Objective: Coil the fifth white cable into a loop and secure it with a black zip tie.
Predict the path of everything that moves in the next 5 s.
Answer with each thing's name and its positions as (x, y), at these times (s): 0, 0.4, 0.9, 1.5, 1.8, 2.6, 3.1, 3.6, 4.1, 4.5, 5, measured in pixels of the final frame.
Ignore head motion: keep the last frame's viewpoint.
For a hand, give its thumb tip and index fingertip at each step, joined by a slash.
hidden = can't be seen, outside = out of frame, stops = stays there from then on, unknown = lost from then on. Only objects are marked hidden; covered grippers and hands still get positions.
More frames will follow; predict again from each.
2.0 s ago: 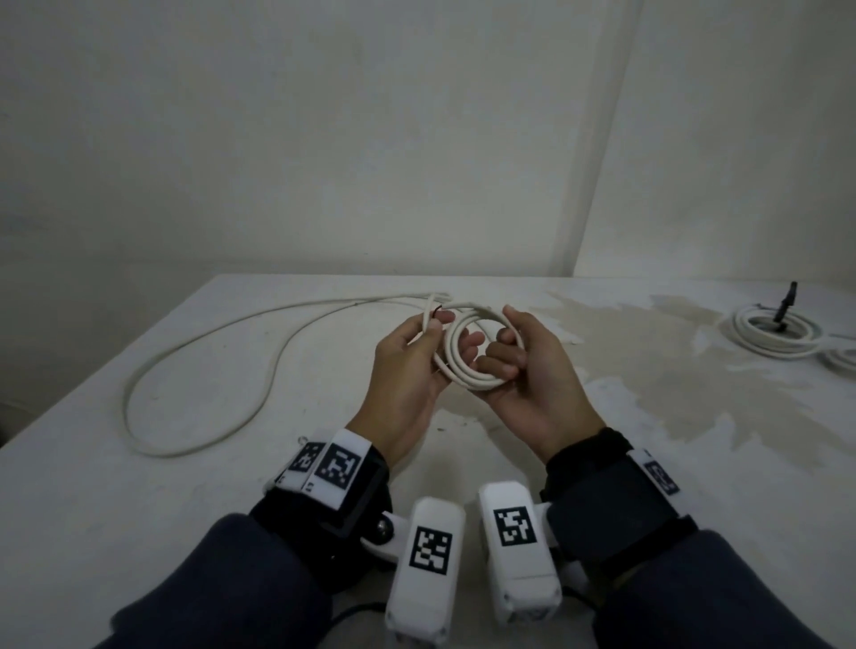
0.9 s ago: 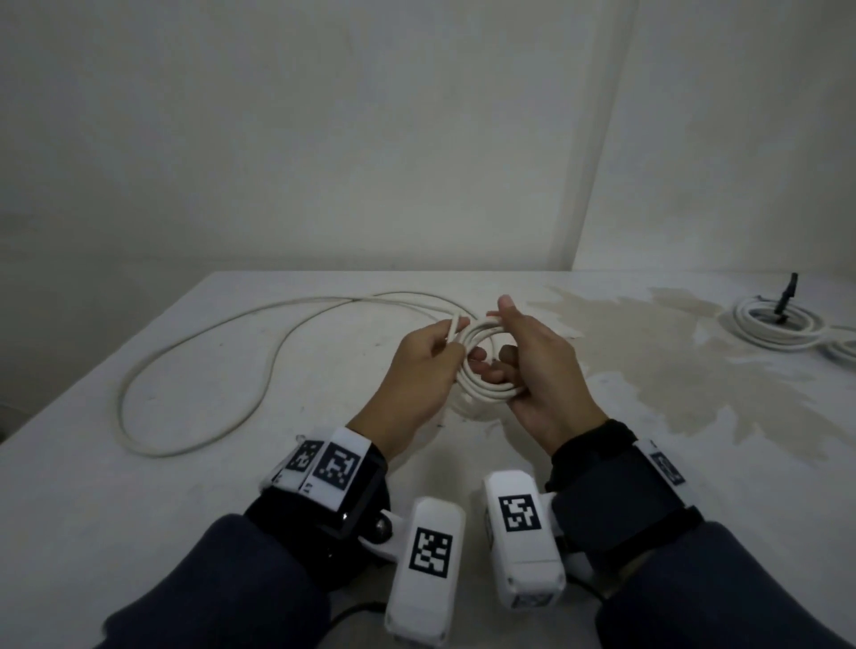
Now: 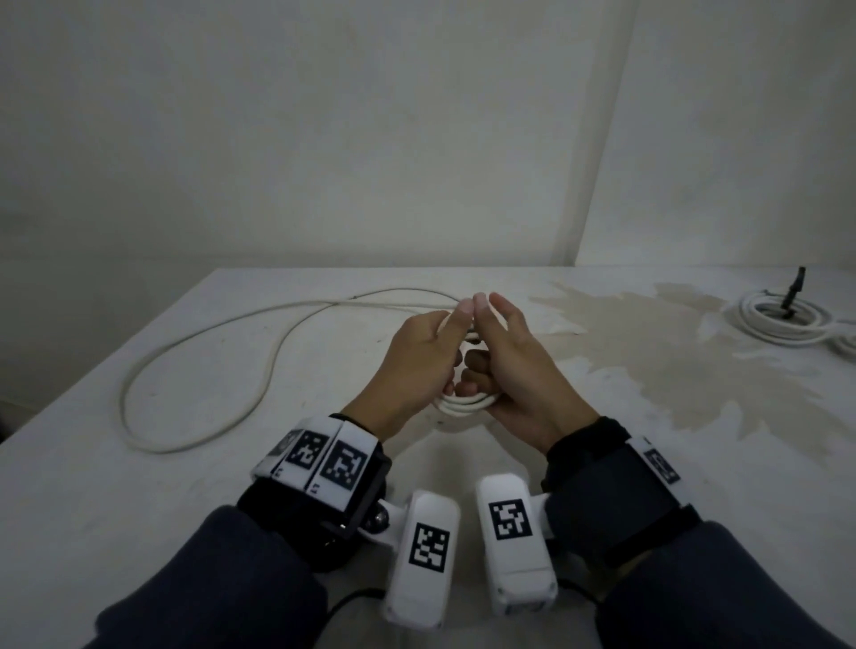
white cable: (467, 368) (459, 366) (435, 355) (445, 363) (446, 363) (496, 334) (482, 334) (481, 347) (476, 369) (462, 377) (450, 380)
left hand: (470, 298)/(483, 343) (476, 298)/(454, 350) (420, 273)/(426, 345) (427, 280)/(427, 342) (422, 282)/(431, 343) (430, 302)/(431, 347) (422, 350)/(427, 348) (410, 304)/(419, 288) (453, 320)/(472, 295) (445, 323)/(477, 330) (429, 329)/(465, 335)
right hand: (476, 295)/(476, 296) (464, 294)/(437, 324) (459, 315)/(457, 329) (459, 334)/(427, 350) (456, 329)/(420, 350) (536, 292)/(538, 321) (524, 298)/(527, 324) (515, 307)/(514, 332) (496, 310)/(488, 339) (459, 315)/(477, 338) (454, 311)/(460, 323)

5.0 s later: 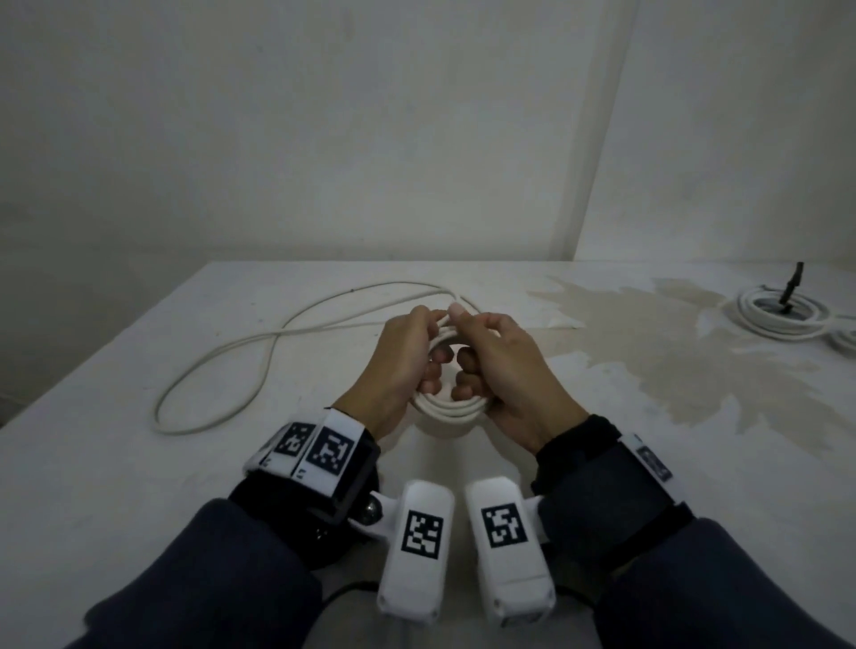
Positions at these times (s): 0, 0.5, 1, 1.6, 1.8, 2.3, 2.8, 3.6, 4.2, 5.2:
white cable: (449, 375) (445, 368) (441, 348) (442, 349) (438, 349) (521, 319) (505, 323) (468, 367) (454, 377) (542, 318)
left hand: (428, 323)/(464, 329) (450, 289)/(435, 348) (433, 264)/(427, 329) (390, 259)/(417, 323) (381, 266)/(420, 323) (406, 320)/(428, 353) (412, 325)/(428, 322) (434, 314)/(460, 309) (459, 336)/(482, 323) (435, 308)/(448, 314)
right hand: (453, 304)/(459, 316) (457, 296)/(433, 323) (458, 302)/(448, 305) (455, 302)/(452, 339) (452, 295)/(441, 337) (564, 291)/(564, 314) (550, 291)/(545, 314) (486, 320)/(502, 346) (498, 287)/(474, 350) (584, 300)/(577, 310)

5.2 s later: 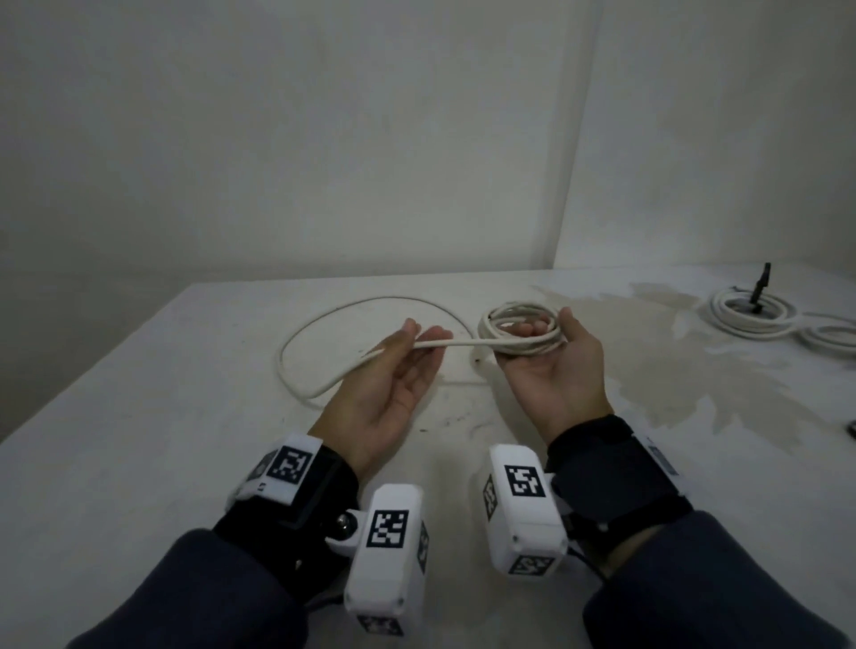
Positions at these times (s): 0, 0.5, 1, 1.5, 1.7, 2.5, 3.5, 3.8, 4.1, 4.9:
white cable: (519, 329) (510, 330) (488, 341) (451, 366) (447, 373) (449, 400) (421, 371) (417, 355) (418, 362) (491, 316)
left hand: (414, 323)/(427, 329) (377, 337)/(388, 336) (394, 328)/(400, 333) (383, 299)/(399, 286) (412, 311)/(431, 294) (432, 334)/(462, 355) (435, 328)/(434, 325) (415, 309)/(421, 309) (411, 313)/(419, 315) (453, 347)/(474, 402)
right hand: (560, 309)/(553, 319) (560, 302)/(547, 330) (523, 299)/(523, 337) (471, 299)/(482, 346) (455, 305)/(469, 352) (445, 337)/(447, 368) (460, 314)/(462, 320) (447, 330)/(450, 334) (444, 309)/(416, 334) (528, 279)/(504, 289)

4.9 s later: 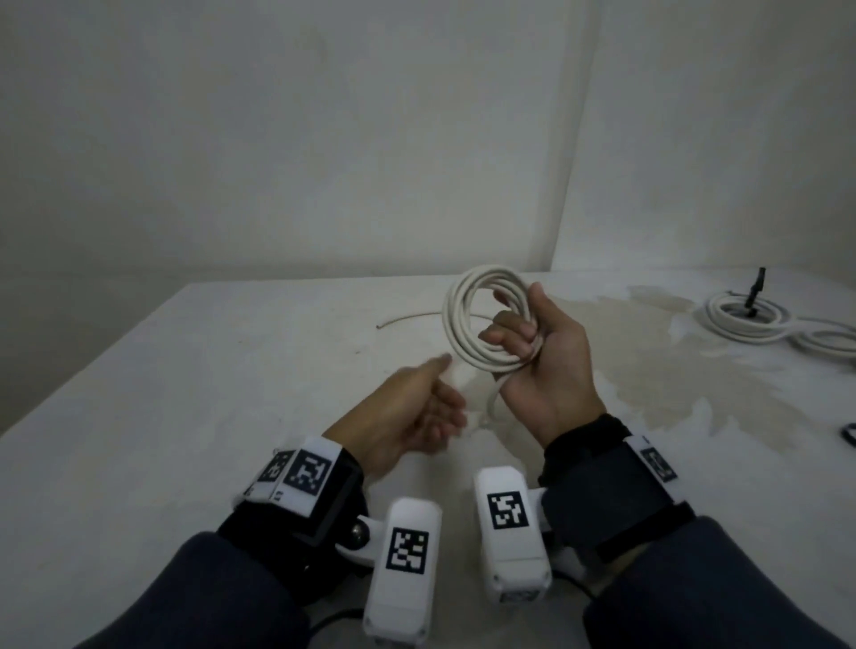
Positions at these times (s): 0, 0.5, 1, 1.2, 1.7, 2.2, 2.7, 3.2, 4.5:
white cable: (490, 318) (478, 328) (449, 362) (441, 371) (440, 379) (432, 378) (414, 358) (397, 342) (486, 318)
left hand: (451, 350)/(471, 404) (428, 328)/(438, 327) (419, 307)/(441, 308) (421, 312)/(446, 302) (412, 326)/(441, 299) (420, 304)/(450, 324) (425, 302)/(425, 296) (379, 272)/(392, 304) (477, 433)/(512, 382)
right hand: (526, 282)/(502, 292) (520, 300)/(508, 315) (472, 313)/(457, 326) (461, 322)/(442, 329) (456, 322)/(445, 288) (442, 321)/(440, 312) (452, 304)/(454, 301) (442, 311)/(423, 307) (527, 308)/(494, 321)

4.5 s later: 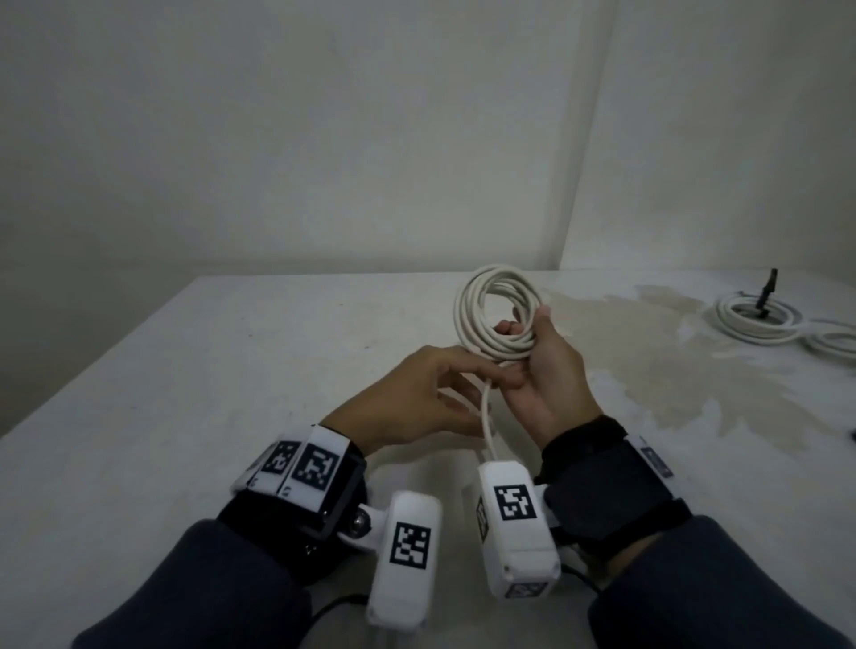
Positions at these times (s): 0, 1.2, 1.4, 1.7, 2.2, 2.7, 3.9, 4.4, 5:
white cable: (498, 314) (450, 322) (448, 329) (434, 350) (439, 373) (445, 389) (542, 411) (599, 419) (499, 403)
black zip tie: (853, 435) (853, 435) (853, 435) (853, 435) (853, 435) (853, 435) (853, 435) (710, 390) (551, 339)
left hand: (487, 429)/(523, 378) (403, 296)/(415, 282) (404, 295)/(431, 282) (410, 303)/(430, 285) (407, 304)/(440, 306) (429, 332)/(429, 360) (542, 348)/(540, 379) (605, 361)/(601, 382) (509, 343)/(509, 347)
right hand: (538, 306)/(505, 318) (490, 301)/(460, 303) (482, 306)/(446, 312) (463, 321)/(443, 332) (455, 331)/(430, 327) (459, 323)/(450, 316) (570, 352)/(573, 367) (833, 431)/(851, 433) (573, 313)/(562, 304)

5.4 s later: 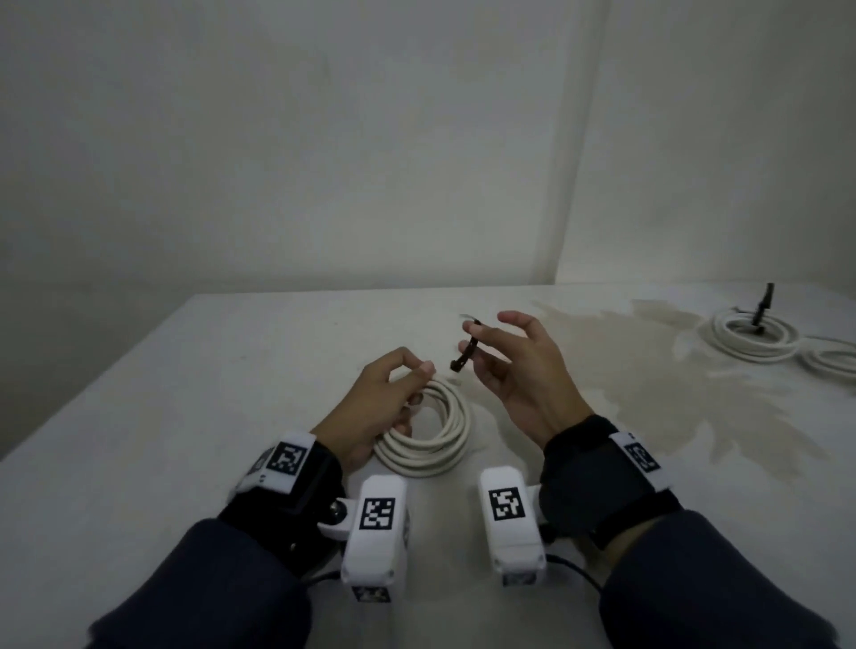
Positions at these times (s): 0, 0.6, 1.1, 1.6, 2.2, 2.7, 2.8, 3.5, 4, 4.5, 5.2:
white cable: (423, 426) (426, 430) (438, 431) (438, 433) (440, 434) (441, 434) (441, 434) (449, 437) (446, 438) (445, 426) (448, 426)
black zip tie: (469, 347) (459, 369) (457, 368) (453, 374) (445, 375) (443, 372) (439, 378) (468, 367) (467, 380) (453, 360) (447, 380)
left hand: (430, 361)/(426, 379) (433, 362)/(440, 377) (440, 362)/(449, 375) (441, 363)/(450, 377) (442, 360)/(449, 377) (446, 361)/(449, 382) (444, 364)/(450, 381) (452, 353)/(454, 376) (449, 368)/(464, 379) (436, 362)/(451, 363) (434, 358)/(447, 350)
right hand: (470, 327)/(496, 312) (445, 388)/(462, 367) (451, 384)/(460, 368) (446, 395)/(447, 362) (445, 391)/(440, 350) (442, 398)/(447, 376) (438, 406)/(441, 381) (454, 405)/(460, 385) (451, 406)/(454, 386) (464, 338)/(446, 335) (453, 370)/(441, 344)

